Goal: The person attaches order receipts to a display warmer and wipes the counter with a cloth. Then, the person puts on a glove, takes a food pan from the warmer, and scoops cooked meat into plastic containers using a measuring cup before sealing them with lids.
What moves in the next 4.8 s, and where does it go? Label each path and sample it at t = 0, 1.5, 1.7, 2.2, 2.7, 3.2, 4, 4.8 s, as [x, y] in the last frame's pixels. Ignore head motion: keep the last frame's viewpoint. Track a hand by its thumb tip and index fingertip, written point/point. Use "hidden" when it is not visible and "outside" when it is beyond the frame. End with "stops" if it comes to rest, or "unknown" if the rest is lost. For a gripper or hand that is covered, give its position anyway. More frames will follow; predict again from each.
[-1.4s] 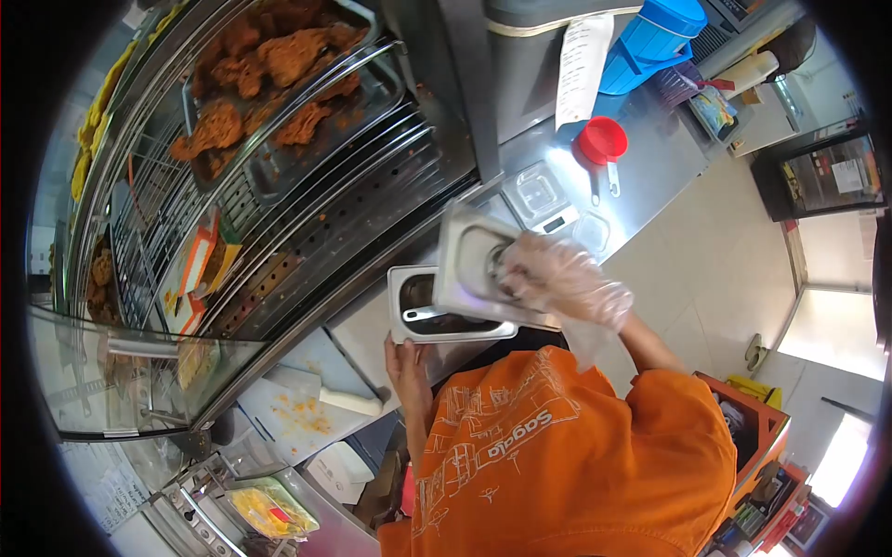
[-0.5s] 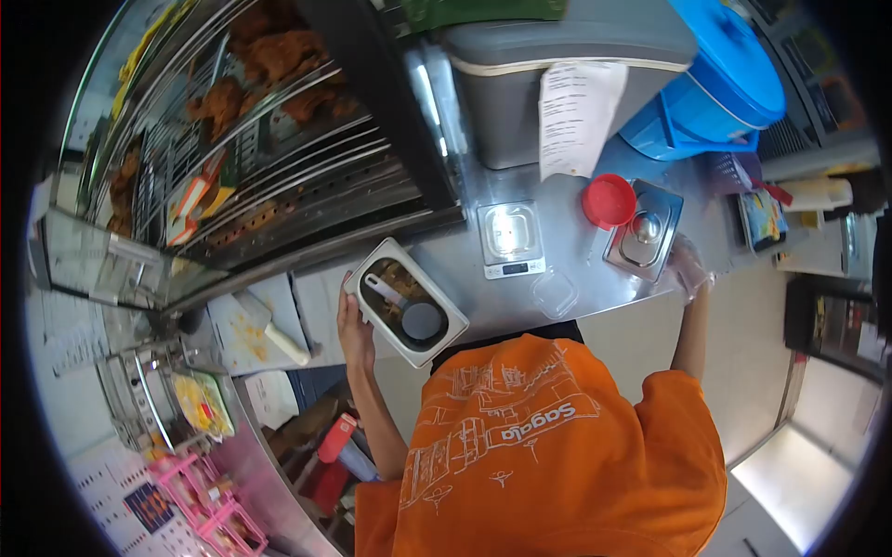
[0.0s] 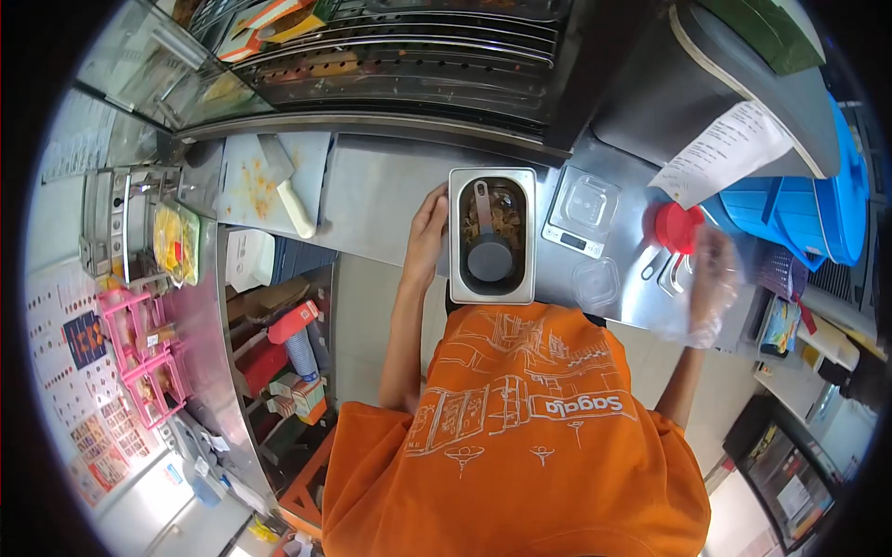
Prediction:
steel food pan of meat: [492, 235] [501, 228] [501, 227] [502, 228] [510, 231] [509, 233] [505, 233] [497, 234]
gray measuring cup: [489, 260] [492, 191] [492, 196] [496, 244] [502, 254] [514, 255] [520, 253] [624, 204]
left hand: [443, 196]/[449, 185] [465, 293]/[470, 285] [465, 296]/[466, 284] [472, 300]/[468, 284] [484, 305]/[479, 289] [491, 308]/[488, 294] [480, 306]/[478, 293] [462, 302]/[461, 286]
right hand: [702, 236]/[703, 231] [536, 221]/[538, 210] [518, 239]/[507, 221] [519, 288]/[503, 277] [533, 279]/[519, 268] [562, 223]/[548, 231] [589, 236]/[581, 246] [695, 225]/[689, 217]

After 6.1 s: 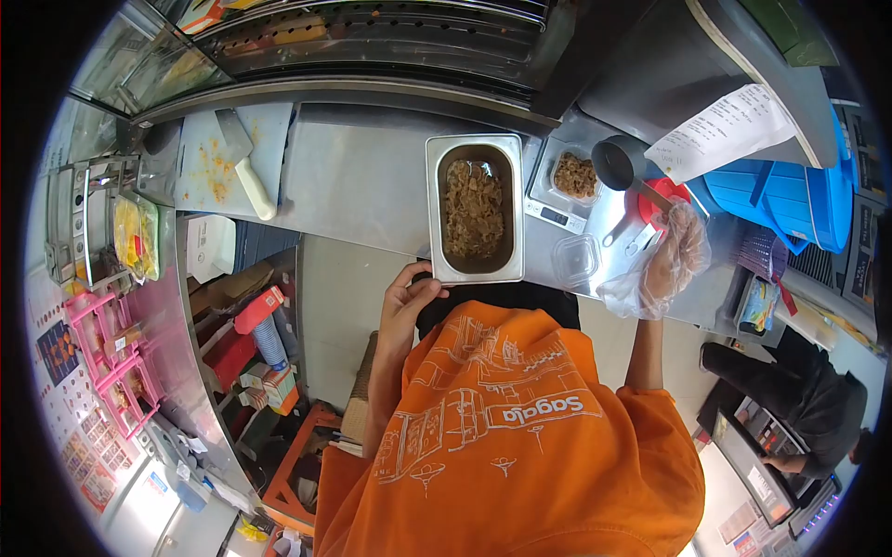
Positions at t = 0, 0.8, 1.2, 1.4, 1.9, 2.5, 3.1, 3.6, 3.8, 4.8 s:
steel food pan of meat: [475, 209] [498, 205] [486, 205] [485, 205] [477, 206] [470, 205] [470, 206] [470, 206] [470, 205] [437, 207]
gray measuring cup: [617, 163] [492, 219] [475, 238] [492, 230] [491, 225] [615, 170] [605, 168] [605, 162] [610, 169] [441, 207]
left hand: [438, 284]/[436, 266] [468, 287]/[459, 268] [452, 285]/[444, 267] [452, 283]/[445, 266] [441, 281]/[434, 261] [433, 282]/[428, 258] [433, 280]/[428, 259] [433, 282]/[429, 258] [433, 282]/[429, 258] [401, 281]/[399, 253]
right hand: [677, 212]/[669, 204] [510, 261]/[494, 245] [519, 240]/[518, 241] [551, 225]/[550, 236] [571, 205]/[567, 224] [686, 185]/[671, 192] [624, 219]/[631, 208] [643, 202]/[648, 198] [667, 189]/[660, 189] [577, 254]/[598, 224]

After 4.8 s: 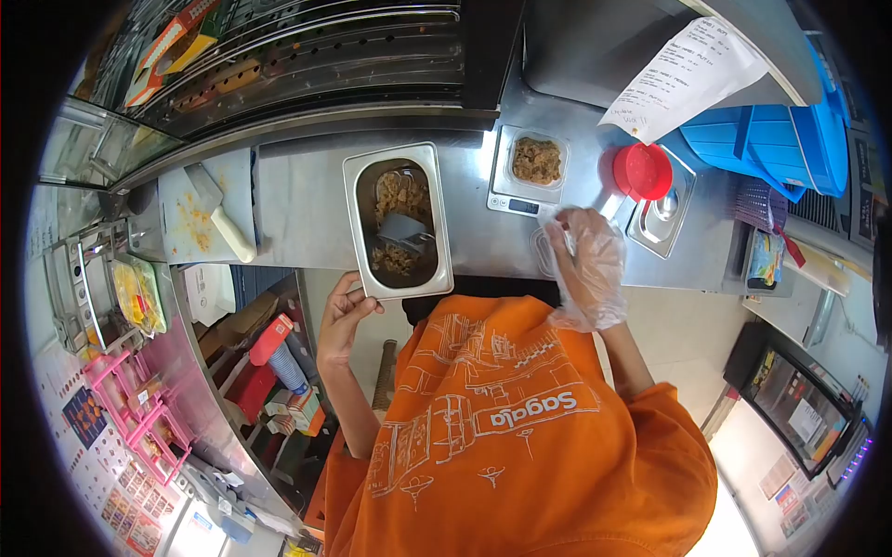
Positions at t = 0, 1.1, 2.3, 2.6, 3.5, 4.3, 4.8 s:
clear plastic container: [537, 160] [536, 162] [531, 157] [526, 159] [528, 157] [513, 183] [208, 360]
clear plastic lid: [556, 242] [537, 159] [531, 154] [526, 156] [527, 155] [500, 193] [207, 360]
left hand: [375, 301]/[370, 273] [518, 178]/[495, 152] [516, 172]/[509, 149] [517, 170]/[509, 147] [518, 176]/[510, 151] [507, 206]/[518, 178] [198, 360]/[211, 334]
right hand: [547, 244]/[565, 208] [607, 171]/[606, 141] [521, 185]/[519, 128] [517, 185]/[516, 126] [512, 186]/[514, 125] [461, 263]/[459, 181] [215, 370]/[179, 372]

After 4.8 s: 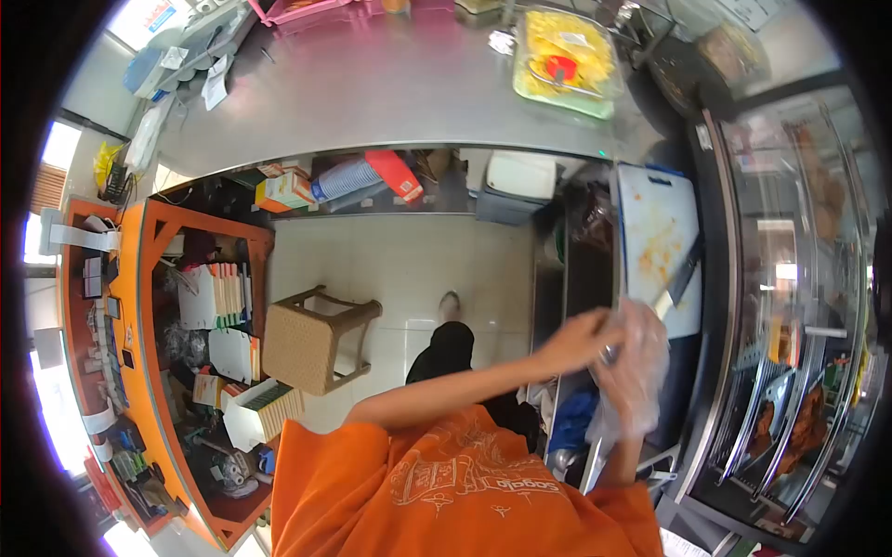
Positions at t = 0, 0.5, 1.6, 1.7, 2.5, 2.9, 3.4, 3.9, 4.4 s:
clear plastic container: [615, 343] [418, 102] hidden hidden hidden hidden hidden hidden hidden
clear plastic lid: [615, 341] [416, 96] hidden hidden hidden hidden hidden hidden hidden
clear plastic container: hidden hidden hidden hidden hidden hidden [559, 220] [539, 235] [476, 282]
stack of clear plastic containers: hidden hidden [598, 179] [598, 179] [603, 180] [576, 203] [568, 218] [602, 184] [617, 172]
left hand: [622, 330]/[613, 320] [338, 117]/[329, 108] [309, 131]/[316, 114] [303, 131]/[309, 114] [536, 241]/[545, 233] [568, 226]/[561, 193] [561, 235]/[558, 207] [538, 250]/[537, 223] [480, 288]/[473, 269]
right hand: [601, 349]/[628, 300] [400, 113]/[401, 77] [592, 198]/[602, 194] [617, 177]/[629, 172] [625, 181]/[630, 167] [590, 216]/[595, 199] [571, 222]/[575, 210] [614, 182]/[634, 179] [586, 166]/[594, 160]

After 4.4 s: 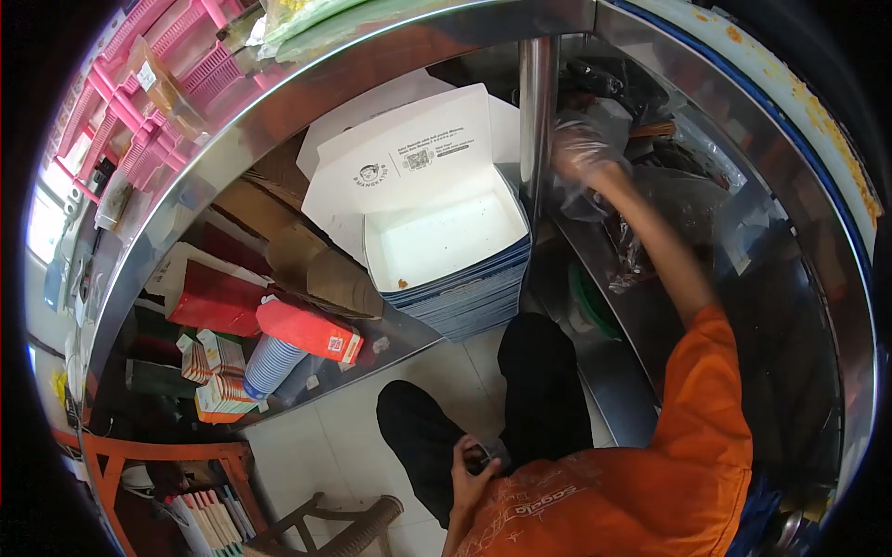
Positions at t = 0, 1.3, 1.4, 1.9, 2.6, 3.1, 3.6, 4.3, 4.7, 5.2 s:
clear plastic container: [486, 455] [443, 435] [434, 448] outside hidden hidden hidden hidden hidden hidden
clear plastic lid: hidden [601, 155] [608, 172] outside hidden hidden hidden hidden hidden hidden
left hand: [498, 462]/[471, 436] [459, 445]/[426, 404] [442, 454]/[412, 403] outside unknown
right hand: [553, 148]/[559, 132] [573, 164]/[601, 116] [570, 168]/[617, 118] unknown

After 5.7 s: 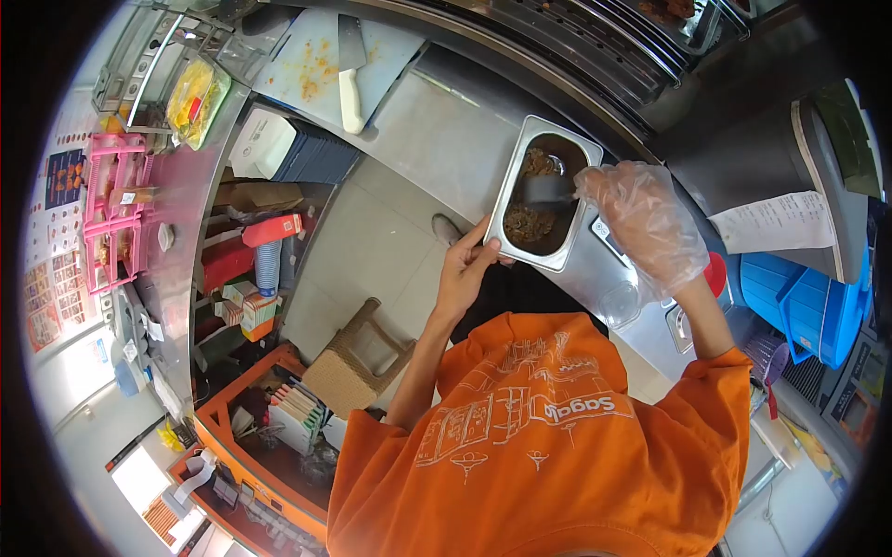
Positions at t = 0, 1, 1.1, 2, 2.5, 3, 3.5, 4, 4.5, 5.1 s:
gray measuring cup: [548, 192] [554, 184] [551, 210] [546, 221] [554, 189] [567, 181] [564, 175] [591, 182] [686, 229] [670, 224]
left hand: [497, 243]/[495, 213] [530, 259]/[525, 226] [531, 259]/[524, 227] [535, 263]/[529, 229] [523, 254]/[515, 223] [515, 250]/[510, 222] [509, 251]/[505, 221] [496, 243]/[494, 218] [516, 245]/[514, 219] [518, 249]/[517, 223]
right hand: [602, 198]/[594, 183] [591, 238]/[583, 221] [588, 260]/[584, 246] [580, 250]/[574, 250] [605, 222]/[593, 233] [622, 227]/[611, 240] [627, 216]/[621, 231] [665, 230]/[658, 242] [733, 283]/[721, 284] [684, 282]/[688, 267]

